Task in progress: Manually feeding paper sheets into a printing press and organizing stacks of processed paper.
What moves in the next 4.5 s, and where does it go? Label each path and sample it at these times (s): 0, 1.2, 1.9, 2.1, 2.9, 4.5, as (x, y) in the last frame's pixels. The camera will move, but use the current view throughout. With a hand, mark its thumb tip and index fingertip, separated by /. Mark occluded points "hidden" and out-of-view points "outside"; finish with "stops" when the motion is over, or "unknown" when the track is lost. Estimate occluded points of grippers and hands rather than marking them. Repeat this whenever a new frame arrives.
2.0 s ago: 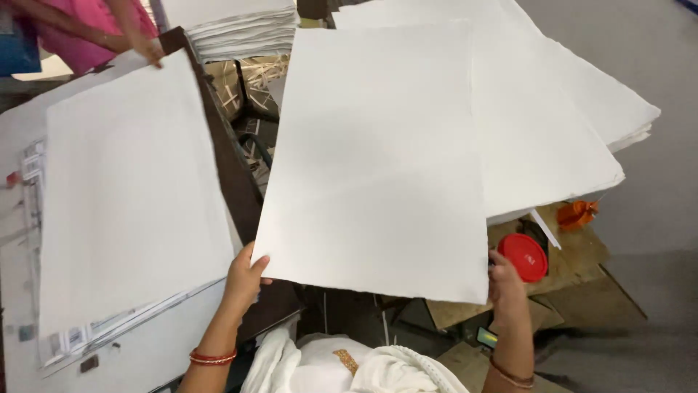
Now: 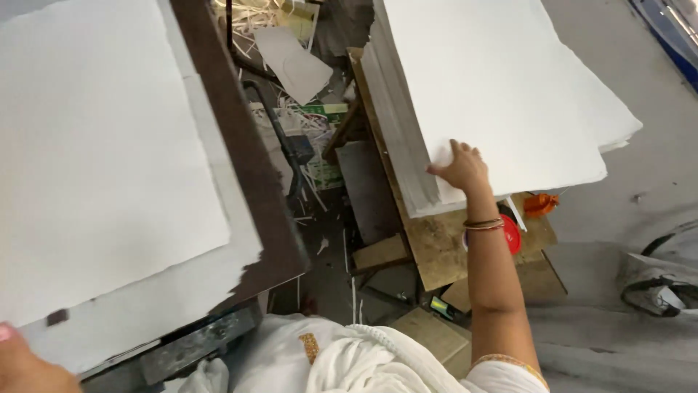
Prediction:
large white paper sheet: (491, 76) (498, 93) (470, 119) (471, 101) (200, 120) hidden
large white paper sheet: hidden hidden hidden hidden (475, 50) (524, 66)
right hand: (428, 169)/(455, 141) (436, 161)/(442, 151) (583, 238)/(570, 234) (450, 241)/(459, 230) (467, 155)/(486, 132) (438, 152)/(447, 141)

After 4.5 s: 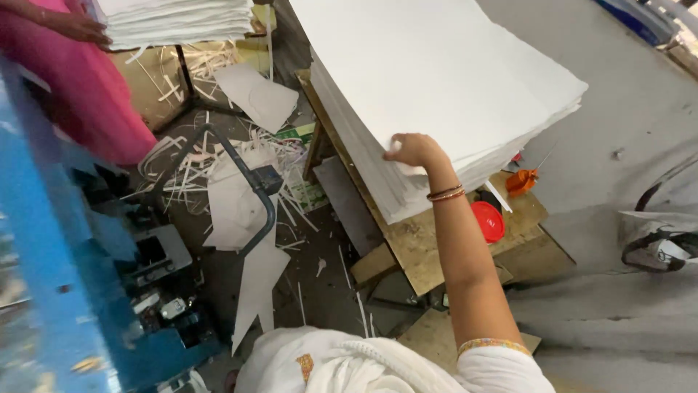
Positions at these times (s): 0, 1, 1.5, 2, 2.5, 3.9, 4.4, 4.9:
large white paper sheet: (436, 60) (454, 76) (433, 84) (407, 128) (303, 148) (54, 228) stops
large white paper sheet: hidden hidden hidden hidden (449, 69) (449, 69) (454, 120) (395, 126)
right hand: (385, 160)/(396, 147) (385, 162)/(395, 161) (450, 122)/(459, 133) (461, 170)/(463, 164) (403, 217)/(406, 208) (357, 179)/(356, 168) (410, 156)/(416, 139) (395, 159)/(405, 158)

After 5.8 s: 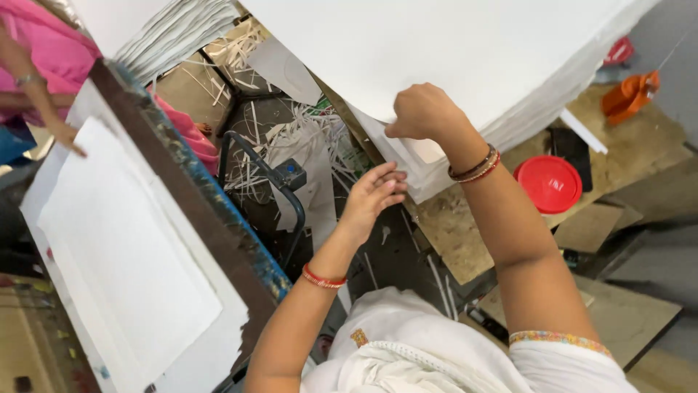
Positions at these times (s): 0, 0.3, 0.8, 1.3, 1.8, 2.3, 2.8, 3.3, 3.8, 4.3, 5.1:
large white paper sheet: (447, 44) (467, 26) (389, 102) (230, 137) (169, 208) outside stops
large white paper sheet: hidden hidden hidden (297, 5) (297, 5) (297, 5) (297, 5) (297, 5) outside (388, 1) outside
left hand: (391, 183)/(395, 167) (412, 148)/(409, 133) (328, 233)/(323, 214) (143, 251)/(137, 244) (171, 298)/(166, 295) (104, 334)/(70, 366) outside (311, 314)/(313, 297) (389, 279)/(401, 245) (386, 232)/(396, 205) (394, 152)/(398, 139)
right hand: (394, 130)/(413, 124) (401, 119)/(418, 118) (570, 142)/(592, 132) (342, 199)/(353, 189) (258, 205)/(246, 177) (206, 235)/(203, 197) (293, 290)/(276, 267) (369, 271)/(355, 235) (394, 128)/(403, 111) (381, 132)/(399, 125) (377, 141)/(395, 131)

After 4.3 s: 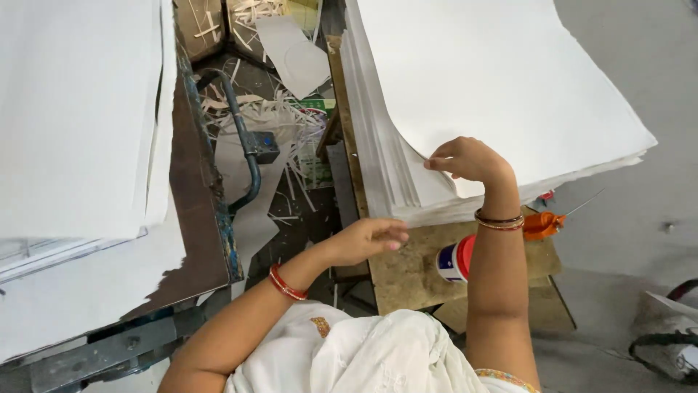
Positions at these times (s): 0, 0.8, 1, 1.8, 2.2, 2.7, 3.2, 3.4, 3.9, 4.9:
large white paper sheet: (496, 82) (492, 71) (488, 74) (455, 102) (422, 110) (425, 111) (435, 105) (429, 103) outside (63, 93)
left hand: (396, 245)/(407, 226) (423, 184)/(425, 175) (423, 183)/(419, 177) (356, 199)/(363, 180) (298, 210)/(292, 183) (282, 196)/(285, 182) (290, 182)/(297, 185) (284, 94)/(286, 94) outside (49, 216)/(43, 219)
right hand: (426, 164)/(434, 166) (419, 169)/(430, 168) (421, 171)/(428, 167) (533, 205)/(529, 195) (517, 216)/(521, 208) (497, 224)/(498, 210) (498, 233)/(499, 212) (481, 218)/(485, 205) (297, 108)/(300, 91) (230, 141)/(238, 120)

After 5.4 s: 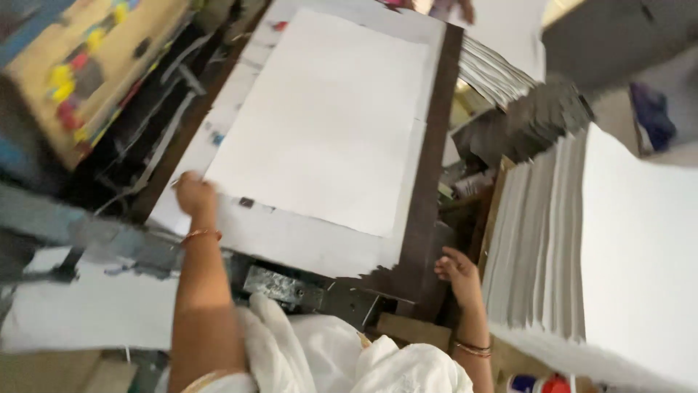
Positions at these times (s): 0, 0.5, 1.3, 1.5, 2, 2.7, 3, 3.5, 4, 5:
large white paper sheet: (649, 262) outside outside outside outside (678, 288) (597, 247) (381, 119) (343, 127) (420, 139)
large white paper sheet: hidden hidden hidden hidden hidden hidden hidden (662, 257) (662, 257) (675, 265)
left hand: (202, 180)/(191, 173) (230, 224)/(228, 205) (509, 348)/(512, 340) (542, 347)/(544, 337) (572, 333)/(566, 332) (483, 273)/(486, 272) (442, 192)/(443, 187) (268, 147)/(266, 142) (253, 181)/(247, 180) (270, 232)/(277, 214)
right hand: (445, 258)/(444, 249) (542, 302)/(572, 302) (564, 307)/(570, 313) (566, 309)/(571, 316) (563, 307)/(568, 318) outside (539, 350)/(540, 345) (429, 219)/(427, 220) (415, 221)/(426, 207) (560, 307)/(587, 305)

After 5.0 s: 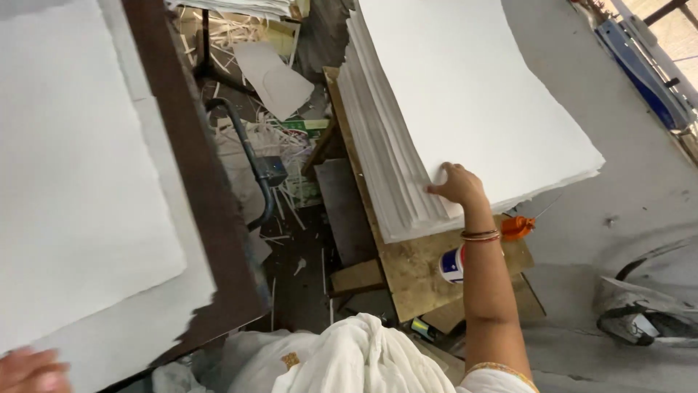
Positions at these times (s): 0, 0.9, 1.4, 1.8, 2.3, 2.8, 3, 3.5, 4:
large white paper sheet: (474, 93) (491, 116) (495, 114) (486, 109) (428, 128) (195, 130) (117, 139) (118, 157) (113, 163)
left hand: (90, 366)/(85, 338) (427, 227)/(427, 212) (407, 199)/(394, 182) (438, 189)/(433, 192) (333, 206)/(333, 199) (65, 221)/(57, 217) (49, 279)/(34, 275) (75, 294)/(61, 300) (32, 330)/outside
right hand: (427, 184)/(446, 164) (432, 181)/(440, 177) (420, 189)/(437, 178) (434, 174)/(442, 175) (505, 212)/(513, 209) (327, 192)/(328, 187) (266, 189)/(270, 179) (269, 200)/(273, 178) (386, 162)/(382, 153)

